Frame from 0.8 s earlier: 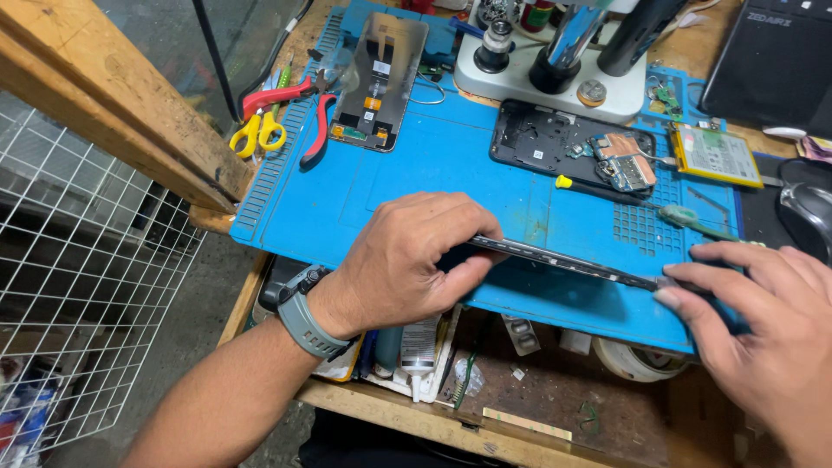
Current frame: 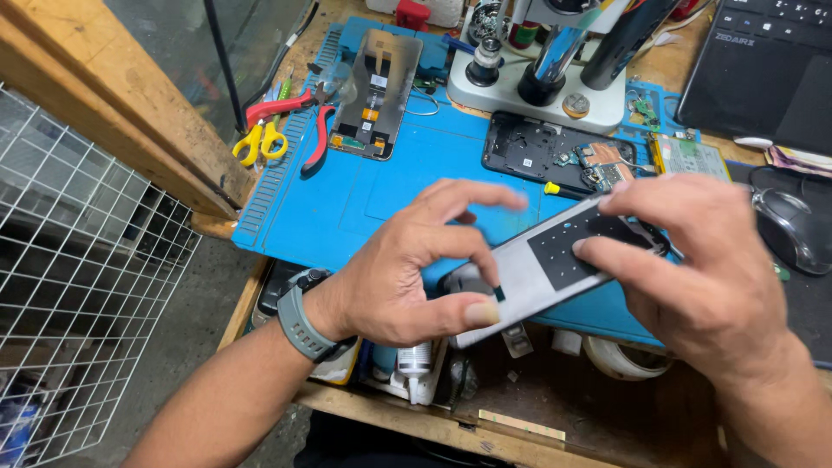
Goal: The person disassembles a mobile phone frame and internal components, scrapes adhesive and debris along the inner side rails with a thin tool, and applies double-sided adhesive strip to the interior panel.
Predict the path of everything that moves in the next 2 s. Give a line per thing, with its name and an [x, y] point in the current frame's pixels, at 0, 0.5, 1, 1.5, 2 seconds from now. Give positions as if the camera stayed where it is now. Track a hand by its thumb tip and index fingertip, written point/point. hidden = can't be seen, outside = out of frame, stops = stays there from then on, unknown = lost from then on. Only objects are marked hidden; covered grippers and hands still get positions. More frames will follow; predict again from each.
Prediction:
black phone frame: [553, 266] [519, 205] [571, 289] [565, 272] [581, 249]
thin metal scraping tool: hidden [720, 307] [720, 307] [745, 301] hidden
left hand: [492, 316]/[487, 269] [506, 219]/[513, 157] [505, 291]/[529, 268] [520, 281]/[533, 249] [556, 265]/[555, 229]
right hand: [605, 254]/[578, 240] [534, 293]/[540, 226] [678, 302]/[689, 271] [729, 297]/[733, 293] [683, 270]/[675, 226]

